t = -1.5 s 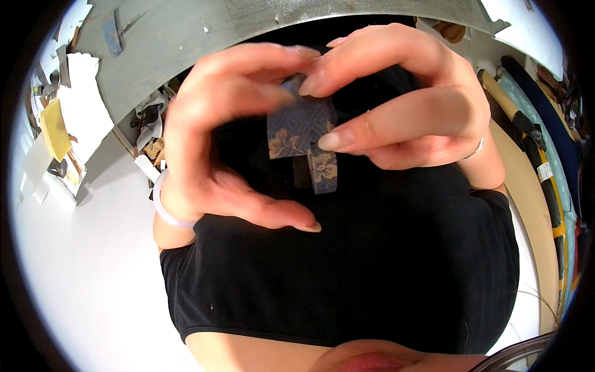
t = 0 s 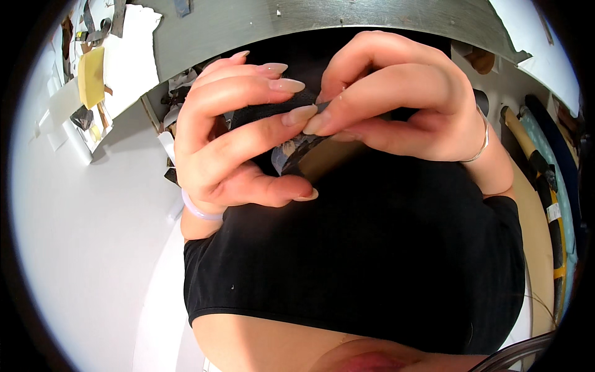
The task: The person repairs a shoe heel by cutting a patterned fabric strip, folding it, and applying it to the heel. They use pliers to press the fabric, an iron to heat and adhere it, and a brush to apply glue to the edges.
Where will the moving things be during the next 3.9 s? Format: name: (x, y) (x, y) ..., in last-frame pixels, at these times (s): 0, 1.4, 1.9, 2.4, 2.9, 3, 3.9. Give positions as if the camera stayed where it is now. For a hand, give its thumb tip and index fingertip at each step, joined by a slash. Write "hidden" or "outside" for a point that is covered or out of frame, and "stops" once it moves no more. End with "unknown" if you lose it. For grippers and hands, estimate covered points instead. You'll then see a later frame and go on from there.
shoe heel wrapped in blue floral fabric: (311, 153) (326, 112) (340, 131) outside outside outside outside
left hand: (308, 219)/(283, 112) (268, 87)/(269, 37) (292, 104)/(300, 62) (226, 28)/outside (267, 15)/outside (266, 10)/outside (265, 14)/outside
right hand: (353, 126)/(331, 124) (327, 73)/(296, 43) (350, 107)/(315, 78) outside outside outside outside

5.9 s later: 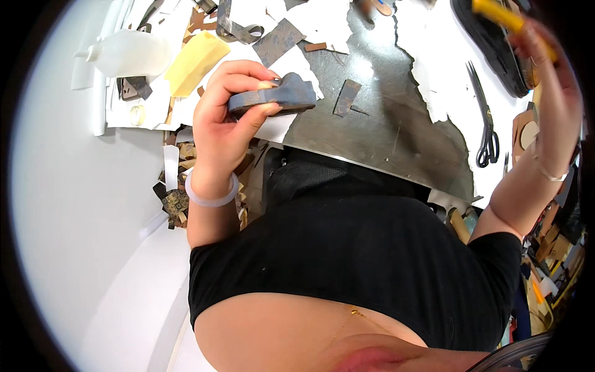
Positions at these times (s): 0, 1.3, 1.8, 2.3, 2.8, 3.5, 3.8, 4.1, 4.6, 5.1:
shoe heel wrapped in blue floral fabric: (277, 96) (281, 95) (279, 100) (283, 103) (282, 103) (284, 107) (286, 96) (290, 98) (291, 92) (294, 103)
small iron with yellow handle: hidden (374, 88) (373, 92) (379, 86) (377, 97) (381, 98) (388, 81) (388, 83) (388, 81) (383, 91)
left hand: (278, 105)/(269, 88) (292, 106)/(278, 85) (294, 111)/(280, 88) (295, 118)/(282, 93) (295, 116)/(283, 91) (301, 123)/(288, 94) (299, 117)/(290, 87) (299, 123)/(292, 91) (297, 110)/(285, 79) (294, 142)/(279, 88)

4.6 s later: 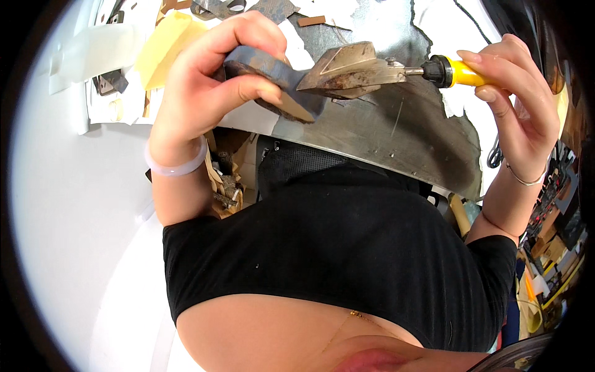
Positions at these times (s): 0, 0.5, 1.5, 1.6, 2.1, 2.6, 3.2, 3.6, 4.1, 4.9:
shoe heel wrapped in blue floral fabric: (277, 82) (280, 97) (279, 110) (279, 110) (281, 112) (275, 64) (273, 62) (255, 64) (254, 66) (318, 119)
small iron with yellow handle: (405, 72) (398, 84) (404, 102) (402, 104) (399, 107) (431, 57) hidden hidden hidden hidden
left hand: (283, 107)/(269, 64) (280, 149)/(261, 77) (272, 166)/(259, 92) (275, 165)/(262, 92) (287, 157)/(277, 99) (272, 95)/(233, 57) (255, 84)/(242, 69) (239, 93)/(220, 76) (249, 92)/(222, 73) (314, 117)/(297, 91)
right hand: (481, 91)/(469, 61) (480, 98)/(464, 72) (487, 115)/(472, 87) (483, 117)/(468, 86) (479, 119)/(464, 88) (501, 89)/(492, 62) unknown

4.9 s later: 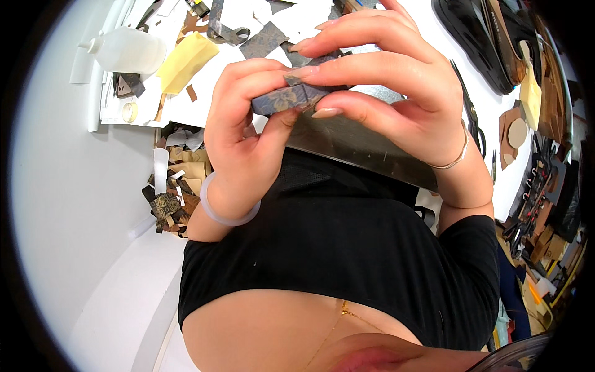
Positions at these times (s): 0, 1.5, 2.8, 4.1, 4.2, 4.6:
shoe heel wrapped in blue floral fabric: (299, 91) (330, 100) (267, 77) (204, 134) (197, 139) (188, 151)
left hand: (299, 104)/(287, 77) (316, 113)/(313, 85) (250, 97)/(242, 82) (179, 123)/(195, 103) (169, 131)/(181, 112) (159, 167)/(165, 142)
right hand: (327, 104)/(312, 69) (356, 113)/(356, 76) outside unknown

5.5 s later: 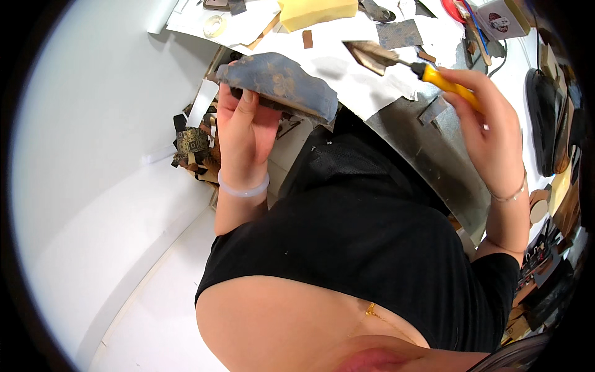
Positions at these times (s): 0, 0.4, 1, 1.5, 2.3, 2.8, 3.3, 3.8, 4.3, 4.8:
shoe heel wrapped in blue floral fabric: (277, 87) (314, 95) (328, 94) (331, 94) (341, 111) (349, 118) (323, 51) (337, 60) (343, 63) (344, 69)
small iron with yellow handle: (416, 68) (423, 118) (426, 118) (425, 115) (428, 117) (427, 112) (459, 91) (439, 90) (444, 96) (443, 96)
left hand: (249, 91)/(244, 64) (288, 78)/(294, 40) (306, 78)/(313, 38) (314, 78)/(319, 41) (327, 96)/(335, 54) (340, 107)/(349, 65) (313, 71)/(283, 56) (332, 83)/(307, 75) (328, 86)/(315, 75) (336, 90)/(318, 78)
right hand: (454, 98)/(446, 75) (475, 143)/(477, 122) (479, 146)/(482, 127) (478, 146)/(483, 125) (481, 147)/(486, 126) (484, 145)/(485, 124) (504, 138)/(504, 116) (490, 140)/(493, 118) (492, 145)/(497, 126) (488, 146)/(495, 126)

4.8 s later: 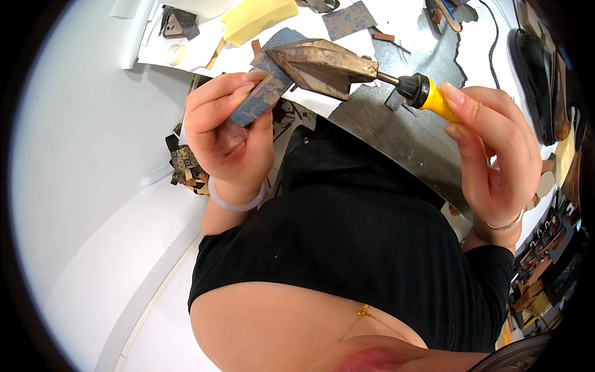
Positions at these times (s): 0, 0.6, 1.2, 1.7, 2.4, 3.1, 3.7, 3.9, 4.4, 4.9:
shoe heel wrapped in blue floral fabric: (270, 76) (270, 72) (273, 73) (280, 63) (278, 69) (290, 65) (308, 75) (316, 76) (351, 89) (432, 137)
small iron with yellow handle: (381, 76) (398, 60) (389, 76) (392, 87) (405, 83) (419, 87) hidden outside hidden hidden
left hand: (271, 98)/(238, 95) (271, 96)/(237, 93) (274, 99)/(241, 94) (275, 91)/(241, 86) (272, 94)/(228, 95) (288, 92)/(260, 82) (285, 75)/(268, 52) (301, 97)/(273, 76) (338, 115)/(314, 101) (398, 147)/(401, 143)
right hand: (454, 123)/(451, 98) (469, 116)/(464, 85) (463, 123)/(460, 96) (461, 128)/(458, 101) (470, 127)/(468, 102) (492, 124)/(498, 101) unknown

